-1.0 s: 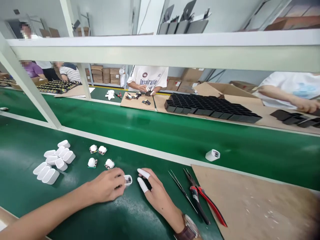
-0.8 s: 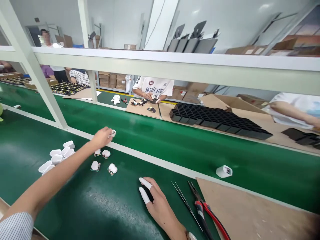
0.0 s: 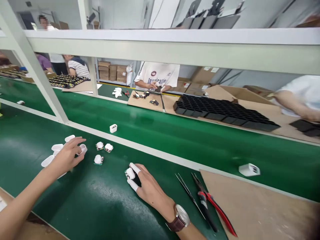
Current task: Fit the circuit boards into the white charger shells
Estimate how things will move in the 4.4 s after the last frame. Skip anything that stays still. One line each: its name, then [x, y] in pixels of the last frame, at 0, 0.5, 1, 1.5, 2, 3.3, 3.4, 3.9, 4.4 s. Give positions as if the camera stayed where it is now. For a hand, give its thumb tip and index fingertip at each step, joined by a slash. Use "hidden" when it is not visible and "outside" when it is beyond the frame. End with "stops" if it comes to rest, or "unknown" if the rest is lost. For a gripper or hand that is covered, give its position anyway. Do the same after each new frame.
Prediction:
white charger shell: [82, 150] [125, 177] [121, 177] [123, 186] [123, 186] [126, 185] [125, 183] [124, 185] [129, 181]
circuit board with white cap: [130, 174] [134, 177] [139, 182] [133, 188] [128, 188] [130, 187] [129, 184] [130, 182] [131, 181]
left hand: [86, 153]/[80, 158] [132, 188]/[126, 178] [122, 186]/[126, 166] [128, 196]/[132, 181] [129, 193]/[133, 180] [128, 191]/[133, 182] [128, 191]/[132, 182] [127, 192]/[134, 185] [128, 189]/[127, 192]
right hand: [132, 177]/[128, 164] [136, 190]/[134, 169] [143, 191]/[136, 174] [137, 197]/[135, 179] [135, 195]/[129, 178] [132, 194]/[129, 185] [130, 194]/[127, 186] [127, 193]/[121, 186] [144, 177]/[140, 169]

